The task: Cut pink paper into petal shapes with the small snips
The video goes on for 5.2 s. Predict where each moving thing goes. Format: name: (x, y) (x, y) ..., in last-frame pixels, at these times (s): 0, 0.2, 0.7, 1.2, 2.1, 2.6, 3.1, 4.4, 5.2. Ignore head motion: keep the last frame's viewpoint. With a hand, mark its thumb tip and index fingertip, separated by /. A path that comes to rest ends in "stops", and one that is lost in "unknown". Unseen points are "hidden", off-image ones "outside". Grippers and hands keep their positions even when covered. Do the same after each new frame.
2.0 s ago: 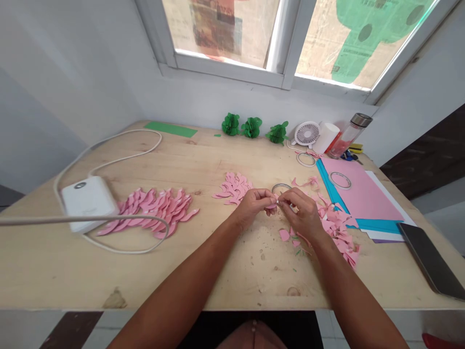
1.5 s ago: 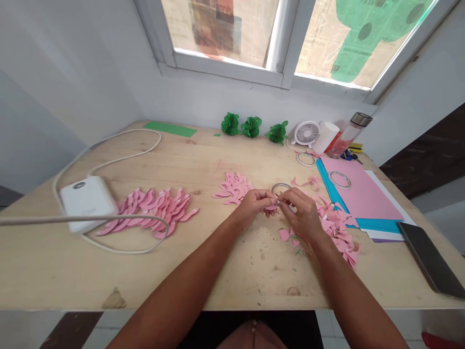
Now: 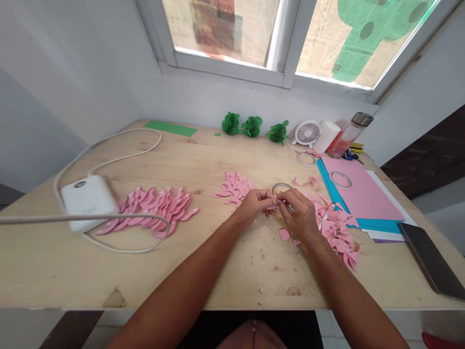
small pink paper petal: (274, 204) (274, 204) (274, 203) (275, 202) (274, 194) (262, 182) (262, 183) (262, 180) (261, 178)
left hand: (280, 202)/(275, 207) (280, 203)/(275, 207) (281, 203)/(275, 207) (280, 201)/(276, 205) (277, 199)/(276, 199) (266, 187)/(264, 188) (268, 189)/(266, 189) stops
right hand: (282, 201)/(277, 202) (282, 201)/(276, 203) (281, 200)/(277, 199) (282, 200)/(278, 199) (284, 198)/(280, 200) (282, 201)/(278, 202) (291, 195)/(287, 196) (306, 185)/(302, 185) (305, 185)/(301, 185)

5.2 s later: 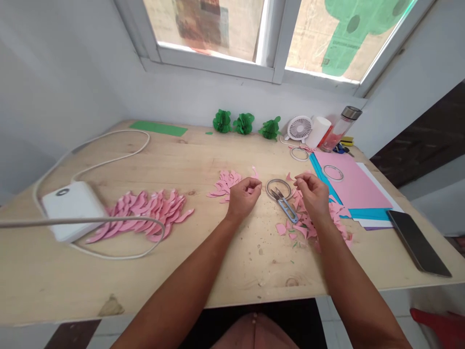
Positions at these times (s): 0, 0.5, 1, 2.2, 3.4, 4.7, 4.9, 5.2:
small pink paper petal: (255, 174) (260, 177) (261, 177) (261, 179) (264, 187) stops
left hand: (260, 187)/(261, 188) (263, 190)/(265, 191) (264, 191)/(266, 191) (264, 191)/(266, 191) (265, 192)/(272, 188) stops
right hand: (298, 180)/(295, 180) (311, 190)/(308, 193) (329, 239)/(328, 244) (297, 198)/(295, 202) (272, 187)/(269, 188) stops

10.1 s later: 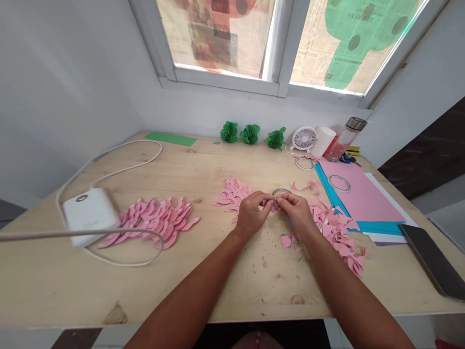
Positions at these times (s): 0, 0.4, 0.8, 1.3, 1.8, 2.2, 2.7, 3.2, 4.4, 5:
small pink paper petal: (272, 201) (272, 201) (272, 200) (273, 201) (273, 201) (273, 200) (273, 201) (273, 201) (268, 198) (263, 194)
left hand: (272, 202)/(276, 201) (270, 201)/(274, 202) (271, 201)/(275, 202) (272, 201)/(277, 202) (271, 201)/(276, 202) (272, 201)/(276, 202) (272, 202)/(277, 202) (272, 202)/(277, 203) (266, 194)/(262, 182) (259, 187)/(256, 186)

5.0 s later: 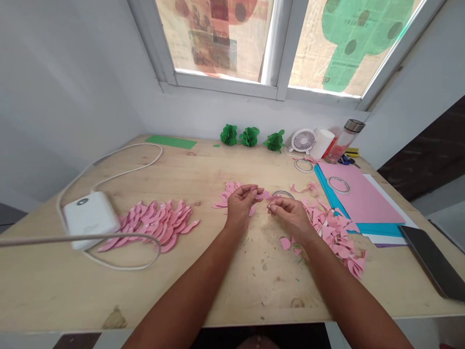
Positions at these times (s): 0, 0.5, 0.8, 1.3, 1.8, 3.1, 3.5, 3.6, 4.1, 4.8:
small pink paper petal: (262, 196) (268, 202) (275, 204) (277, 205) (274, 206) (273, 211) (271, 213) (271, 212) (267, 214) (265, 214)
left hand: (258, 190)/(255, 188) (266, 195)/(266, 196) (272, 201)/(271, 203) (273, 205)/(272, 206) (276, 205)/(276, 204) (277, 207)/(275, 209) (278, 208)/(275, 211) (277, 208)/(274, 211) (273, 210)/(270, 214) (272, 209)/(269, 213)
right hand: (270, 207)/(269, 210) (279, 198)/(277, 200) (286, 194)/(284, 196) (286, 196)/(283, 198) (280, 201)/(276, 203) (279, 202)/(276, 203) (277, 203)/(273, 204) (277, 202)/(273, 204) (275, 203)/(271, 204) (273, 206)/(270, 207)

